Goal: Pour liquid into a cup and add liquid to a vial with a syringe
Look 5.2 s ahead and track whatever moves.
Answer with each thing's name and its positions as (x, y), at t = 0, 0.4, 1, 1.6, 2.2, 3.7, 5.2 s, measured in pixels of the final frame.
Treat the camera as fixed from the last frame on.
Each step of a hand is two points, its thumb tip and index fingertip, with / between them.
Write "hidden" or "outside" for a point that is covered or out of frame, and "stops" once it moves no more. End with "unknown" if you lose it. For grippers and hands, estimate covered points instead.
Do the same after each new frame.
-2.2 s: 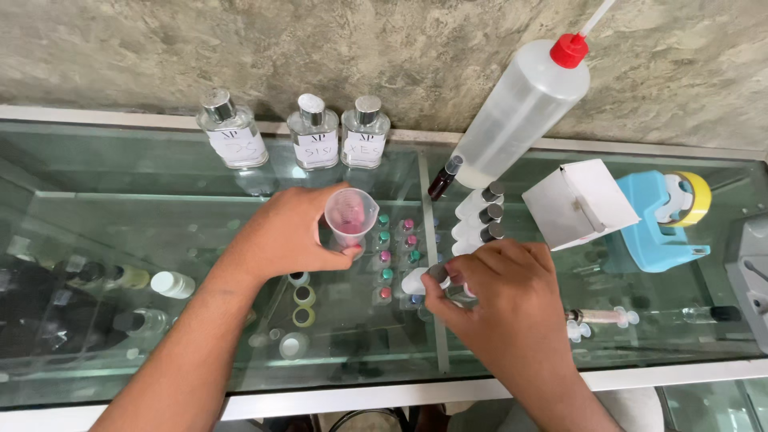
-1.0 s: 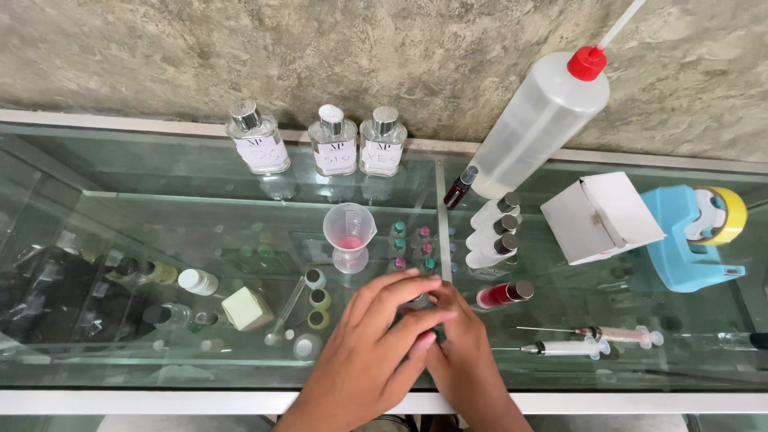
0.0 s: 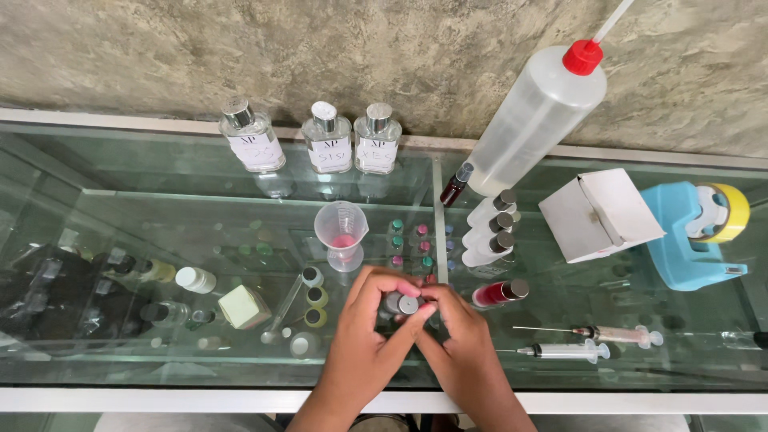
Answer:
left hand: (426, 307)/(417, 297) (422, 310)/(428, 291) (409, 309)/(418, 289) (407, 314)/(427, 275) (420, 306)/(414, 283) (413, 310)/(421, 283) (407, 314)/(423, 271)

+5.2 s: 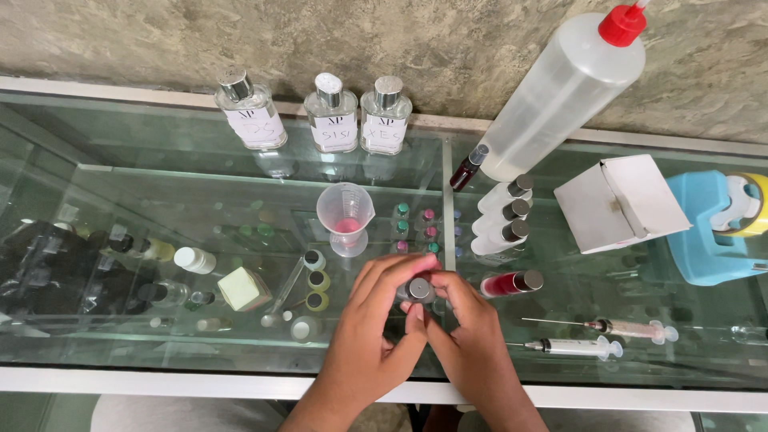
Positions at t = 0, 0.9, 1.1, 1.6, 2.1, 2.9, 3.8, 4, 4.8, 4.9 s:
silver bottle cap: (419, 288) (394, 298) (370, 309) (319, 291) stops
spray pump with dip tube: hidden (414, 288) (415, 289) (414, 289) (419, 290) (415, 292) (417, 295) (418, 295) (384, 300) (367, 301)
left hand: (415, 306)/(433, 261) (412, 300)/(396, 288) (387, 315)/(376, 294) (326, 310)/(332, 278) (417, 305)/(436, 268) (413, 313)/(398, 286) (419, 305)/(414, 282) (422, 308)/(422, 267) (389, 307)/(380, 285) (372, 307)/(365, 286)

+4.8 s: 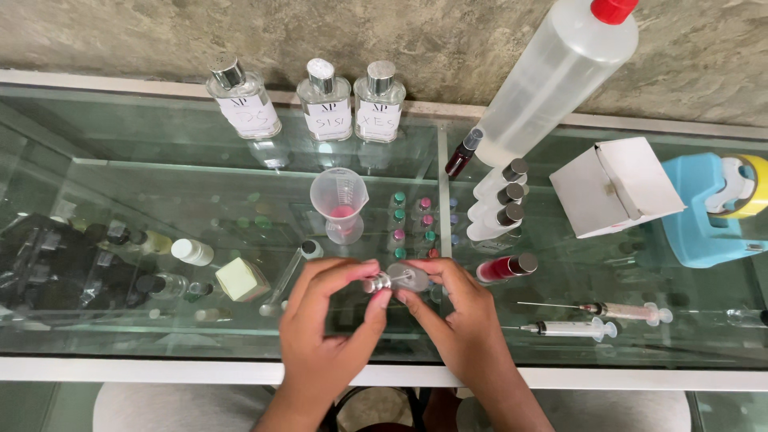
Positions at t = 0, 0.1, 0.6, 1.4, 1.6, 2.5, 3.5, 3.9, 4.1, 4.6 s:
clear plastic measuring cup: (341, 203) (341, 203) (341, 203) (341, 203) (341, 203) (341, 203) (350, 168) (352, 175) (351, 173) (340, 162)
small frosted perfume bottle: (407, 278) (406, 279) (404, 279) (405, 278) (404, 279) (403, 280) (390, 198) (401, 191) (397, 191) (392, 191)
spray pump with dip tube: (378, 283) (362, 285) (303, 289) (323, 296) (322, 295) stops
left hand: (383, 290)/(374, 268) (366, 291)/(359, 269) (302, 295)/(320, 278) (326, 312)/(301, 302) (325, 311)/(301, 302) (286, 247)/(276, 241) (354, 210)/(346, 165) (345, 206)/(357, 156) (345, 207)/(342, 143) (332, 190)/(348, 133)
right hand: (401, 296)/(406, 271) (401, 294)/(404, 272) (402, 295)/(406, 271) (401, 294)/(404, 271) (401, 295)/(404, 271) (401, 296)/(404, 268) (384, 210)/(392, 183) (390, 202)/(397, 178) (391, 202)/(396, 178) (388, 200)/(392, 174)

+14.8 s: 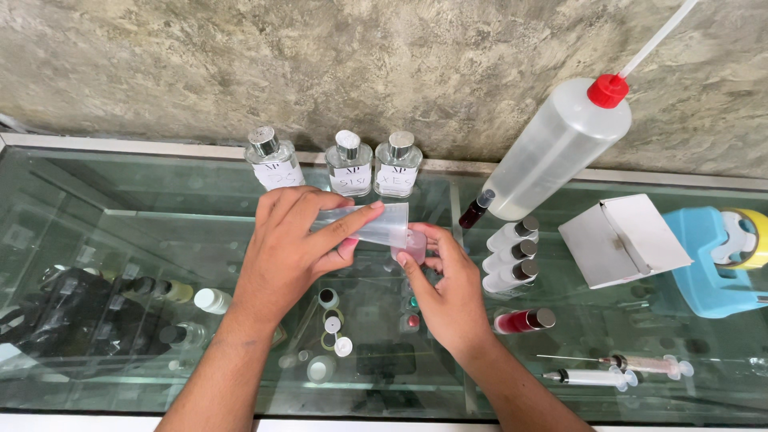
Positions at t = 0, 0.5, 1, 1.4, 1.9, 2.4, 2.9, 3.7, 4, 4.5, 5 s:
clear plastic measuring cup: (370, 223) (370, 224) (370, 223) (369, 223) (371, 224) (374, 228) (372, 223) (375, 217) (366, 213) (400, 218) (435, 198)
small frosted perfume bottle: (409, 246) (410, 246) (410, 246) (409, 246) (411, 247) (410, 250) (407, 247) (386, 264) (380, 276) (382, 290) (383, 290)
left hand: (351, 231)/(377, 210) (352, 229)/(376, 210) (353, 231)/(376, 210) (351, 232)/(376, 209) (355, 235)/(378, 211) (342, 233)/(380, 215) (359, 237)/(378, 206) (370, 241)/(365, 202) (369, 239)/(365, 207) (401, 247)/(395, 227) (432, 224)/(425, 205)
right hand: (405, 254)/(409, 228) (404, 254)/(410, 228) (404, 254)/(408, 228) (405, 254)/(409, 228) (405, 254)/(411, 230) (402, 258)/(410, 233) (404, 255)/(411, 230) (382, 281)/(389, 249) (379, 293)/(380, 261) (384, 309)/(383, 274) (386, 311)/(384, 275)

